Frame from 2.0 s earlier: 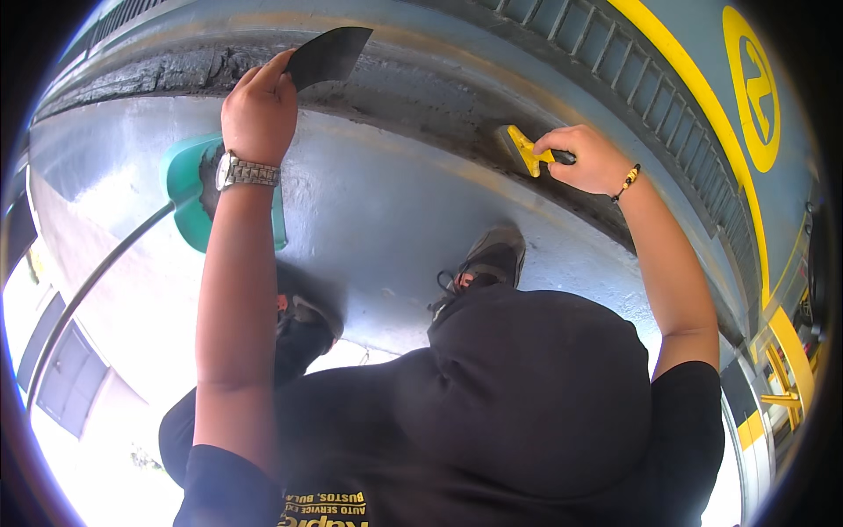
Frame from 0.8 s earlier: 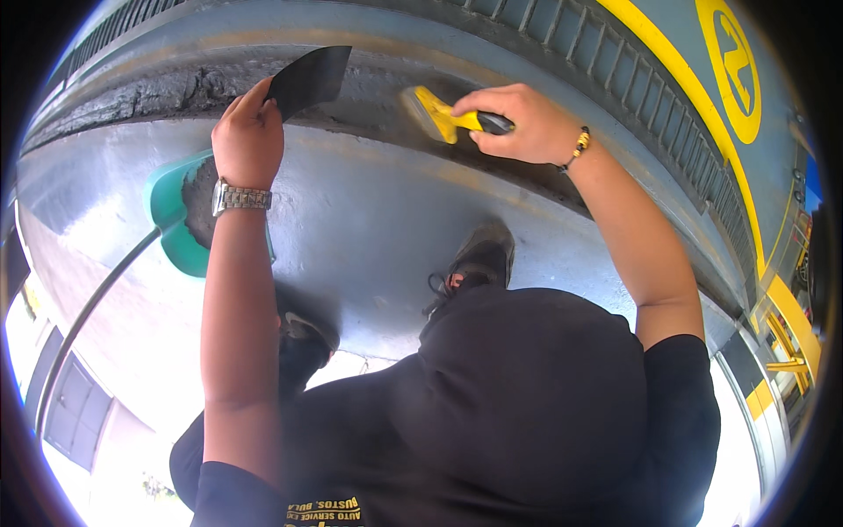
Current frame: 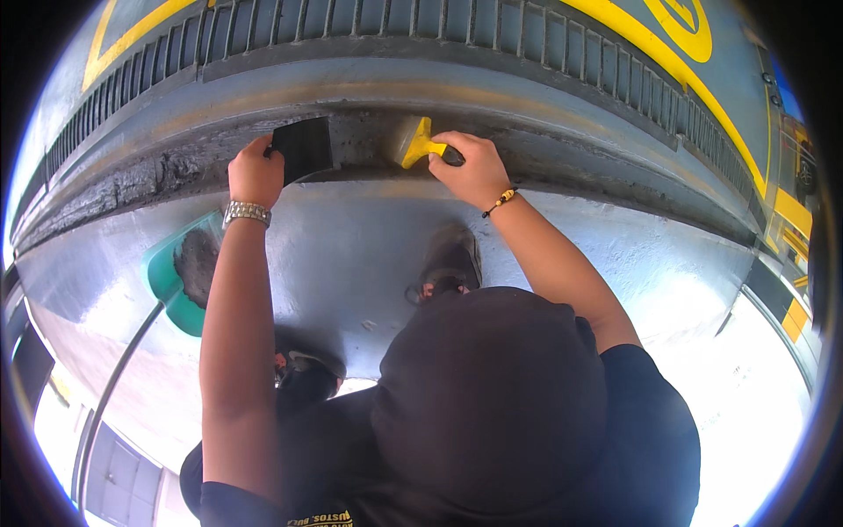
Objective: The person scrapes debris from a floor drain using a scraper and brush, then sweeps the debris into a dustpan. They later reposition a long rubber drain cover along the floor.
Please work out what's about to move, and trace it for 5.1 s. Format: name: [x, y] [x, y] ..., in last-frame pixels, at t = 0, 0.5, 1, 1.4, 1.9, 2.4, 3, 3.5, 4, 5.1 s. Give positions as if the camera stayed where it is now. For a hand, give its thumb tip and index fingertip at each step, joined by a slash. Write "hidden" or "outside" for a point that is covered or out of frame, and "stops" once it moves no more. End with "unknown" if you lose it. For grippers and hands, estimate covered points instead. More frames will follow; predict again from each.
black flat scraper sheet: [303, 148] [343, 144] [344, 144] [344, 146] [325, 143] [321, 137] [304, 138] [294, 134] [252, 158] [144, 288]
yellow paintbrush: [421, 144] [578, 163] [406, 137] [481, 143] [421, 141] [339, 142] [315, 148] [288, 151] [419, 142] [280, 154]
left hand: [272, 150]/[271, 134] [319, 143]/[316, 125] [322, 147]/[321, 128] [322, 146]/[321, 129] [310, 147]/[309, 139] [298, 145]/[298, 132] [278, 144]/[280, 130] [276, 140]/[278, 124] [214, 163]/[216, 151] [119, 319]/[122, 297]
right hand: [433, 156]/[438, 139] [584, 175]/[585, 160] [409, 166]/[409, 157] [475, 160]/[479, 152] [430, 149]/[433, 141] [345, 144]/[351, 134] [327, 151]/[328, 142] [284, 139]/[294, 129] [464, 130]/[457, 120] [317, 175]/[299, 161]

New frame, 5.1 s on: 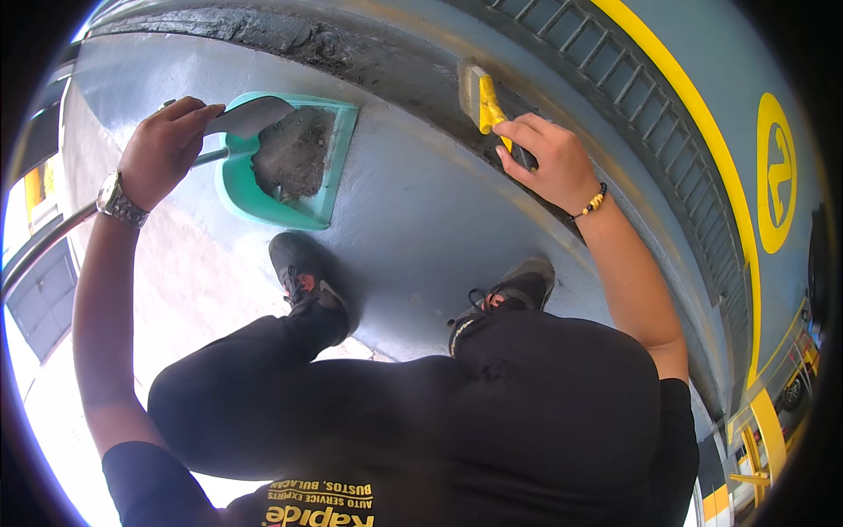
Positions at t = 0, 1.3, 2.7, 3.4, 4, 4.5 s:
black flat scraper sheet: [250, 116] [255, 142] [226, 156] [207, 173] [203, 162] [189, 158]
yellow paintbrush: [490, 109] [499, 118] [438, 178] [368, 234] [457, 106] [400, 96]
left hand: [196, 126]/[219, 107] [200, 160]/[206, 136] [180, 161]/[180, 146] [170, 180]/[166, 172] [167, 170]/[164, 165] [155, 174]/[152, 169]
right hand: [506, 151]/[503, 128] [522, 147]/[519, 127] [483, 190]/[467, 174] [405, 241]/[389, 230] [489, 118]/[478, 102] [432, 100]/[418, 87]

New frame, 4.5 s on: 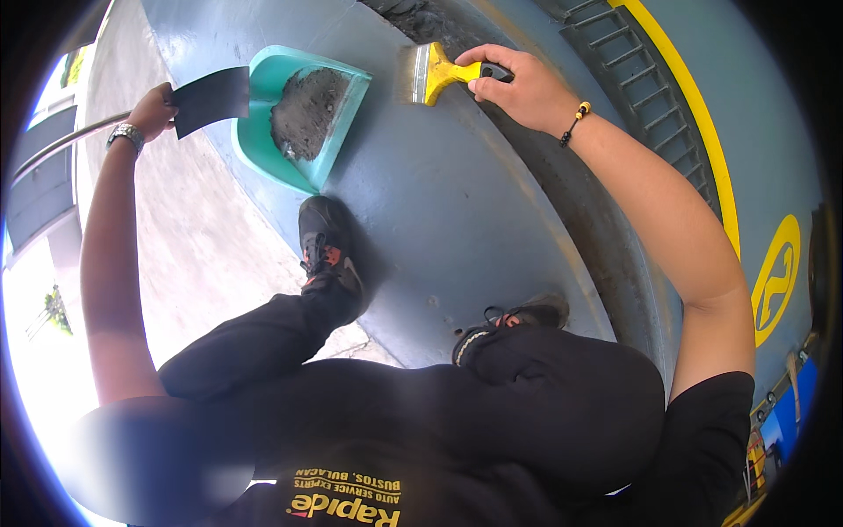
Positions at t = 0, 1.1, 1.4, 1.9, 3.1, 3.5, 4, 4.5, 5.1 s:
black flat scraper sheet: [211, 99] [262, 62] [256, 59] [388, 1] outside outside [565, 29] [547, 13] outside
yellow paintbrush: [441, 72] [505, 107] [511, 99] [595, 152] [567, 23] [667, 134] [718, 234] [685, 129] [678, 123]
teal long-handled dustpan: [302, 117] [301, 105] [303, 93] [344, 55] stops
left hand: [172, 108]/[170, 103] [225, 56]/[223, 49] [215, 57]/[214, 49] outside outside outside [543, 12]/[546, 3] outside outside
right hand: [477, 85]/[466, 68] [540, 127]/[532, 111] [541, 124]/[533, 106] [616, 190]/[616, 168] [571, 42]/[574, 34] [674, 156]/[678, 151] [714, 241]/[720, 238] [688, 143]/[693, 143] [666, 135]/[673, 141]

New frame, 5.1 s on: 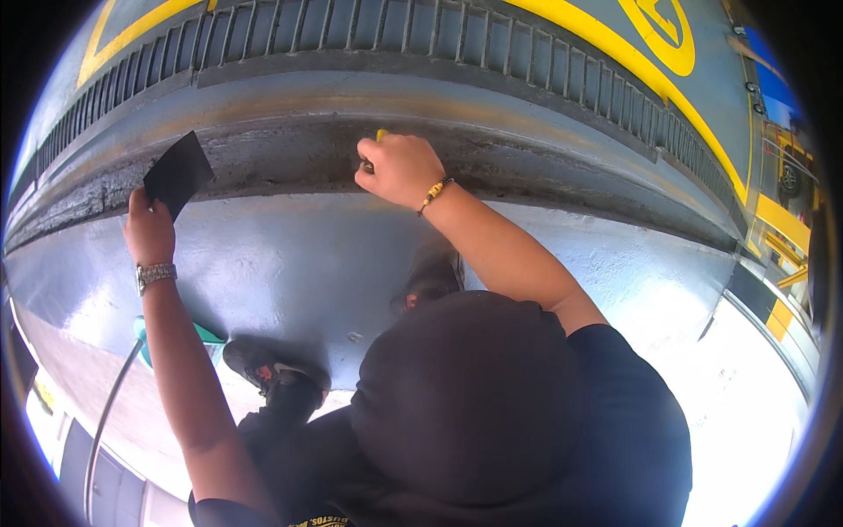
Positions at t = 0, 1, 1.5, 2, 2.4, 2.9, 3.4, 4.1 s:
black flat scraper sheet: [179, 174] [186, 176] [211, 176] [170, 195] [176, 213] [204, 194] [188, 216] [201, 191]
yellow paintbrush: [377, 142] [430, 158] [431, 147] [281, 162] [305, 156] [247, 166] [275, 148] [263, 165]
left hand: [152, 200]/[144, 187] [158, 204]/[149, 191] [189, 206]/[179, 192] [157, 229]/[148, 222] [165, 249]/[156, 244] [192, 229]/[180, 225] [180, 253]/[169, 250] [184, 228]/[173, 219]
right hand: [374, 168]/[385, 163] [445, 173]/[445, 161] [432, 163]/[439, 155] [308, 176]/[300, 154] [328, 171]/[322, 158] [276, 171]/[267, 159] [307, 152]/[291, 144] [293, 176]/[286, 164]

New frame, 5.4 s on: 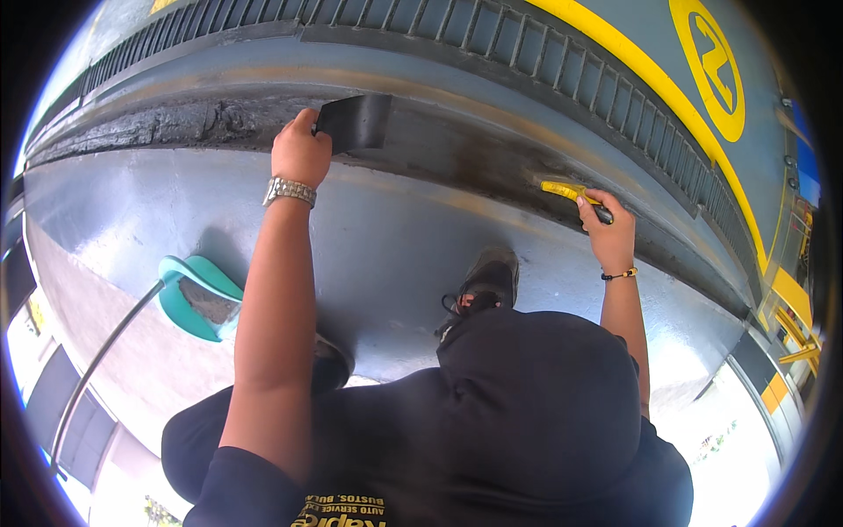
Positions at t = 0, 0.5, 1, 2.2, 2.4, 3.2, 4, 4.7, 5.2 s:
black flat scraper sheet: [353, 123] [373, 132] [377, 128] [372, 126] [370, 121] [356, 123] [334, 116] [319, 122] [310, 121]
yellow paintbrush: [566, 191] [527, 174] [458, 150] [440, 152] [385, 142] [388, 134] [344, 132] [362, 137] [340, 134]
left hand: [317, 132]/[313, 115] [347, 128]/[347, 115] [352, 126]/[354, 108] [343, 129]/[348, 114] [347, 126]/[351, 111] [326, 127]/[330, 113] [315, 113]/[321, 104] [294, 120]/[300, 109] [284, 120]/[290, 112]
right hand: [582, 200]/[588, 191] [526, 179]/[532, 171] [450, 153]/[458, 147] [433, 142]/[443, 137] [380, 134]/[389, 127] [381, 126]/[394, 120] [333, 120]/[349, 112] [336, 117]/[362, 110] [314, 111]/[340, 107]

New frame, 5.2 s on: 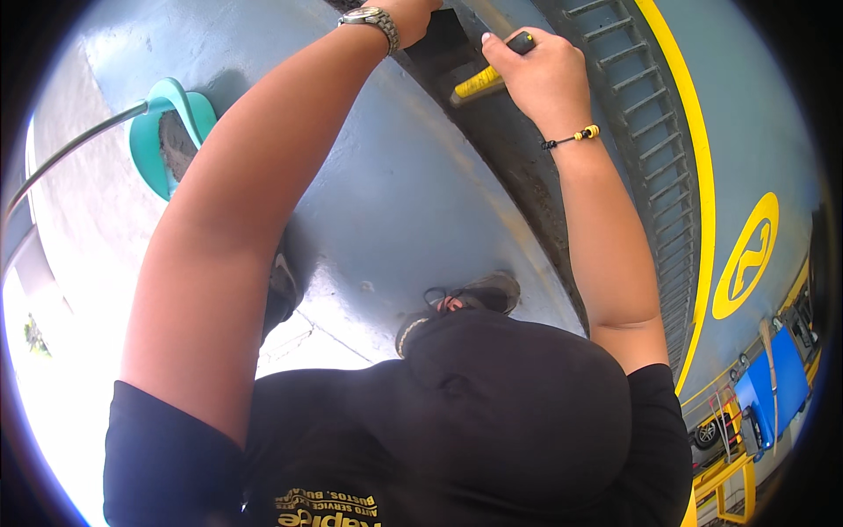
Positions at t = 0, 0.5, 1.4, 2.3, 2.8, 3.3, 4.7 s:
black flat scraper sheet: [439, 37] [437, 35] [423, 32] [328, 22] [156, 101] [146, 112] outside
yellow paintbrush: [482, 82] [477, 82] [462, 81] [566, 198] [562, 199] [554, 186] [504, 100]
left hand: [417, 15]/[426, 13] [415, 11]/[426, 8] [394, 7]/[400, 5] outside [146, 75]/[153, 73] [129, 94]/[139, 91] outside
right hand: [482, 41]/[503, 58] [471, 35]/[501, 57] [449, 98]/[464, 90] [589, 244]/[598, 231] [593, 247]/[600, 232] [571, 231]/[579, 208] [522, 131]/[529, 107]

